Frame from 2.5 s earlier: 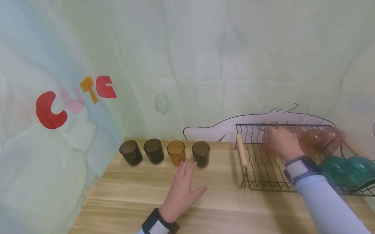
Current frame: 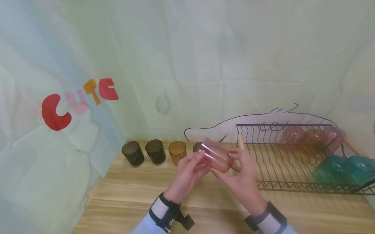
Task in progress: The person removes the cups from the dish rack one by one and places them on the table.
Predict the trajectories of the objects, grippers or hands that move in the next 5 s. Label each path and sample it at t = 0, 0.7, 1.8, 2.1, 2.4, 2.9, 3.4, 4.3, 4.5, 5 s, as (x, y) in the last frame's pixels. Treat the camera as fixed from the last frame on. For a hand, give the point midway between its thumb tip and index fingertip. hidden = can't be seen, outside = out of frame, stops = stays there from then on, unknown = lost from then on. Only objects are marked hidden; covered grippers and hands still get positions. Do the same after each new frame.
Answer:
pink translucent cup: (216, 155) (217, 153) (226, 149) (227, 151) stops
left hand: (199, 154) (201, 149) (218, 147) (219, 149) (220, 150) (218, 149) (216, 153) (178, 156) (180, 163) (186, 175)
right hand: (213, 160) (215, 160) (242, 148) (243, 149) (244, 149) (245, 150) (254, 150) (310, 157) (312, 158) (312, 162)

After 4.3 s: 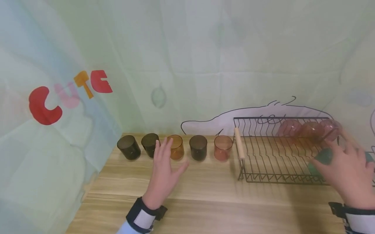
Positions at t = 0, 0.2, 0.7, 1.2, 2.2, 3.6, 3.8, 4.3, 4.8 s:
teal translucent cup: (322, 162) (322, 162) (321, 162) (316, 162) (261, 143) (220, 156) (220, 157) (215, 156) (191, 149)
left hand: (174, 149) (176, 157) (183, 169) (185, 171) (189, 160) (205, 150) (204, 150) (202, 150) (179, 143)
right hand: (306, 150) (308, 151) (308, 155) (307, 156) (257, 145) (218, 163) (217, 164) (214, 165) (238, 151)

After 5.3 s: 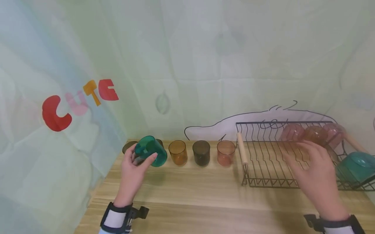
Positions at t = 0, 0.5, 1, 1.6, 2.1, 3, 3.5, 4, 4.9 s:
teal translucent cup: (151, 151) (132, 164) (131, 170) stops
teal translucent cup: (356, 168) (356, 168) (356, 168) (356, 168) (356, 168) (345, 165) (342, 164) (329, 155) (261, 148)
left hand: (141, 148) (123, 157) (123, 163) (123, 164) (128, 156) (203, 176) (205, 179) (205, 177) (200, 160)
right hand: (282, 149) (306, 149) (308, 154) (309, 155) (331, 143) (340, 156) (341, 157) (327, 146) (254, 148)

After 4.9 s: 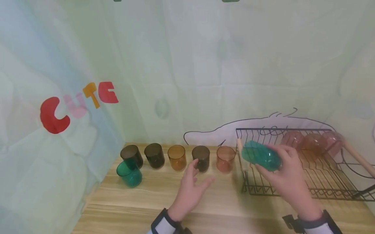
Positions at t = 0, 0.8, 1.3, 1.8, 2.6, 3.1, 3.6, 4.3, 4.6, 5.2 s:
teal translucent cup: (261, 155) (228, 165) (224, 167) (222, 165) (190, 155) (161, 164) (154, 171) stops
left hand: (199, 166) (212, 159) (208, 159) (208, 158) (180, 151) (154, 160) (146, 165) (143, 166) (145, 162) (181, 157)
right hand: (254, 155) (224, 169) (220, 172) (219, 173) (238, 161) (259, 154) (263, 154) (265, 154) (266, 153) (277, 140)

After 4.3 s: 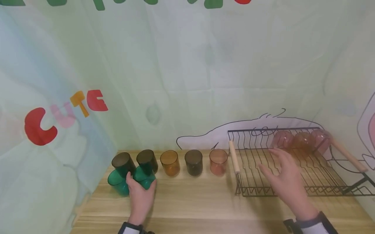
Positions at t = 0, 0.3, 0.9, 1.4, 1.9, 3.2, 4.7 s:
pink translucent cup: (282, 140) (282, 140) (282, 140) (279, 141) (278, 141) (276, 142) (216, 159)
left hand: (136, 174) (136, 170) (173, 163) (195, 176) (198, 180) (196, 182) (196, 162)
right hand: (256, 155) (257, 154) (267, 141) (265, 136) (267, 136) (266, 141) (218, 160)

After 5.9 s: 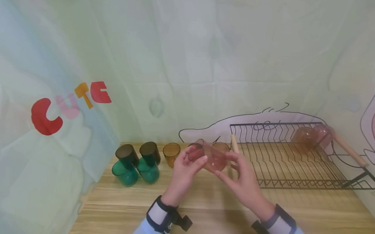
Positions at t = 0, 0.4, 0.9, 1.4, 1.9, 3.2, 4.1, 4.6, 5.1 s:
pink translucent cup: (208, 156) (188, 155) (173, 163) (172, 167) stops
amber translucent cup: (303, 136) (303, 136) (303, 136) (303, 136) (303, 136) (299, 140) (297, 139) (294, 138) (277, 130)
left hand: (194, 151) (179, 152) (169, 160) (167, 163) (165, 163) (201, 164) (201, 170) (200, 170) (199, 165)
right hand: (214, 161) (234, 150) (252, 146) (255, 147) (257, 146) (285, 138) (282, 138) (280, 143) (269, 127)

